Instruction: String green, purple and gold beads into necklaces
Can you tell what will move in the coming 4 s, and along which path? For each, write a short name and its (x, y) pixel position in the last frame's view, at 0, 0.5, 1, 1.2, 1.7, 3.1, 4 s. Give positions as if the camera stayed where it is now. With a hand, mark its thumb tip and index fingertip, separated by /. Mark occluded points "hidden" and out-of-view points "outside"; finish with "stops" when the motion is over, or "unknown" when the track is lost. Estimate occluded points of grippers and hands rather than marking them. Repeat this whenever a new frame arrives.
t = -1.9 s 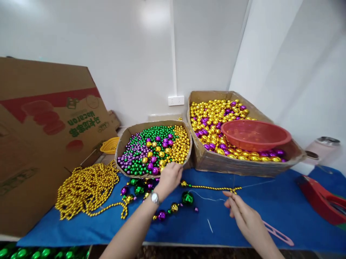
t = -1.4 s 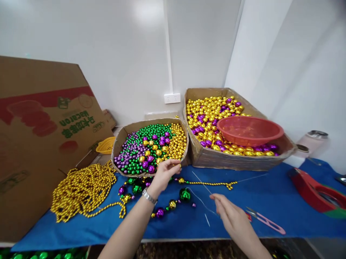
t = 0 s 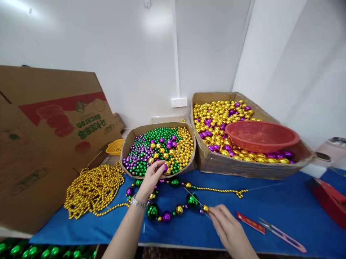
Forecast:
long beading needle: (195, 198) (193, 197) (194, 195) (198, 197) (202, 199) (191, 194) hidden
large purple bead: (164, 168) (178, 177) (181, 178) (189, 184) (192, 186) (196, 200) (216, 207)
small green bead: hidden hidden hidden hidden hidden (177, 180) (213, 201)
left hand: (166, 166)/(167, 162) (176, 173)/(178, 173) (180, 176)/(181, 174) (190, 184)/(188, 178) (197, 189)/(192, 181) (176, 178)/(179, 177) (214, 199)/(216, 200)
right hand: (212, 213)/(206, 210) (211, 217)/(203, 213) (211, 215)/(205, 211) (212, 213)/(206, 210) (215, 214)/(210, 211) (211, 216)/(205, 212) (225, 211)/(219, 204)

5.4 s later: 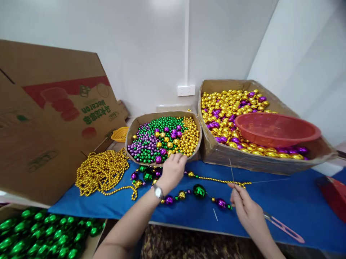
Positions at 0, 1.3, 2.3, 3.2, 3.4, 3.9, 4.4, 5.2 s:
green, purple and gold bead necklace: (181, 189) (197, 191) (196, 201) (186, 201) (187, 204) (187, 205) (185, 208) (190, 217)
large purple bead: (221, 204) (221, 204) (212, 192) (209, 196) (207, 195) (211, 200) (207, 201) (215, 210)
small green bead: (229, 207) (229, 207) hidden (210, 193) hidden hidden hidden (226, 215)
left hand: (184, 167)/(189, 161) (229, 167)/(225, 171) (236, 172)/(228, 175) (234, 174)/(227, 177) (236, 175)/(229, 177) (240, 174)/(233, 179) (238, 168)/(233, 172) (250, 164)/(237, 167)
right hand: (233, 192)/(227, 185) (278, 193)/(280, 189) (239, 176)/(223, 168) (241, 170)/(243, 178) (266, 161)/(262, 172) (255, 145)/(250, 150) (257, 145)/(247, 148) (252, 108)/(252, 118)

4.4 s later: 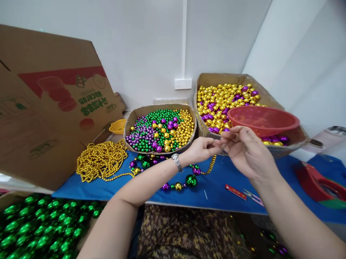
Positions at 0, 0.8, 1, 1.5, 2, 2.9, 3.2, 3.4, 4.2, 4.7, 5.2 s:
green, purple and gold bead necklace: (178, 178) (180, 180) (182, 179) (181, 184) (195, 185) (190, 183) (185, 182) (188, 180) (191, 184) (186, 178) (186, 180)
small green bead: hidden (199, 165) (202, 165) hidden hidden hidden hidden hidden hidden (192, 164) hidden
left hand: (225, 149)/(221, 153) (234, 145)/(224, 148) (230, 147)/(221, 150) (214, 173)/(209, 174) unknown
right hand: (240, 128)/(231, 131) (236, 95)/(236, 104) (241, 83)/(240, 95) (227, 98)/(224, 107) (185, 139)/(185, 138) (215, 158)/(205, 161) (216, 162)/(212, 167) (214, 172)/(210, 177) (210, 173)/(210, 177) (217, 174)/(218, 182) (228, 165)/(226, 171)

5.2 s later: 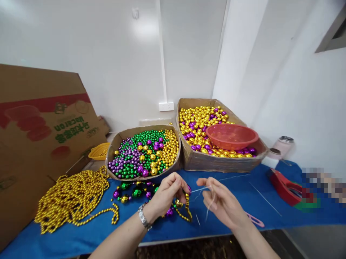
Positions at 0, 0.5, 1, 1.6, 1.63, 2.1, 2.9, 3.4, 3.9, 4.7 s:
green, purple and gold bead necklace: (173, 207) (173, 209) (173, 205) (173, 194) (173, 193) (168, 159) (186, 206) (191, 209) (186, 205) (182, 203)
large purple bead: (182, 191) (186, 190) (189, 189) (188, 166) (187, 163) (174, 113) (191, 159) (199, 179) (195, 180) hidden
small green bead: hidden hidden hidden (189, 159) (188, 156) (178, 97) hidden hidden hidden hidden
left hand: (181, 177)/(182, 186) (176, 175)/(177, 184) (186, 175)/(186, 182) (183, 152)/(183, 160) (183, 148)/(182, 156) (157, 71)/(173, 88) (190, 157)/(188, 167) (194, 162)/(193, 169) (188, 165)/(186, 173) (186, 171)/(188, 176)
right hand: (209, 185)/(209, 191) (204, 181)/(207, 189) (201, 184)/(201, 191) (197, 160)/(198, 164) (196, 156)/(197, 160) (201, 84)/(206, 100) (202, 163)/(207, 168) (209, 175)/(209, 184) (203, 179)/(208, 164) (198, 178)/(209, 164)

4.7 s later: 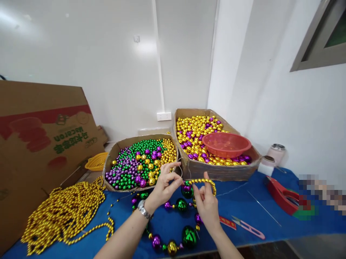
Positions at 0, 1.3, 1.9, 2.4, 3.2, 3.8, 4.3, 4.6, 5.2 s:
green, purple and gold bead necklace: (180, 212) (177, 217) (176, 227) (176, 223) stops
left hand: (183, 179)/(185, 185) (178, 168)/(179, 175) (184, 187)/(185, 196) (180, 186)/(181, 180) (177, 192)/(186, 189) (181, 189)/(182, 194) (164, 177)/(165, 182) (163, 181)/(163, 188) (185, 188)/(187, 188)
right hand: (195, 187)/(205, 172) (187, 216)/(182, 203) (185, 186)/(183, 188) (189, 184)/(188, 185) (186, 189)/(188, 197) (186, 186)/(186, 192) (204, 184)/(202, 194) (200, 189)/(201, 199) (187, 180)/(186, 184)

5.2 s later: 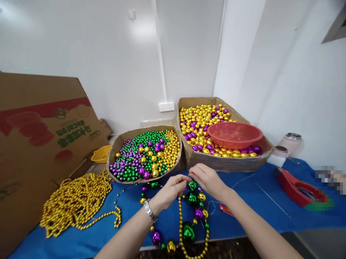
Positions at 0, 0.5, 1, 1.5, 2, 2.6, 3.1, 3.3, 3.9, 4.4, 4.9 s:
green, purple and gold bead necklace: (182, 217) (183, 216) (181, 217) (181, 217) (181, 215) (182, 216) (181, 216) (180, 214) (184, 216) (192, 214) (188, 216)
left hand: (189, 181)/(191, 180) (188, 181)/(187, 180) (183, 176)/(184, 181) (181, 175)/(182, 180) (179, 176)/(181, 180) (170, 177)/(169, 185) (168, 183)/(165, 189) (172, 181)/(172, 188) (193, 181)/(197, 185) (195, 199)/(205, 194) (194, 194)/(201, 182)
right hand: (191, 174)/(190, 177) (185, 171)/(181, 173) (184, 182)/(183, 180) (184, 186)/(182, 181) (182, 183)/(183, 185) (211, 175)/(207, 180) (204, 179)/(208, 185) (200, 181)/(203, 185) (191, 170)/(191, 177) (212, 158)/(208, 163) (253, 214)/(251, 214)

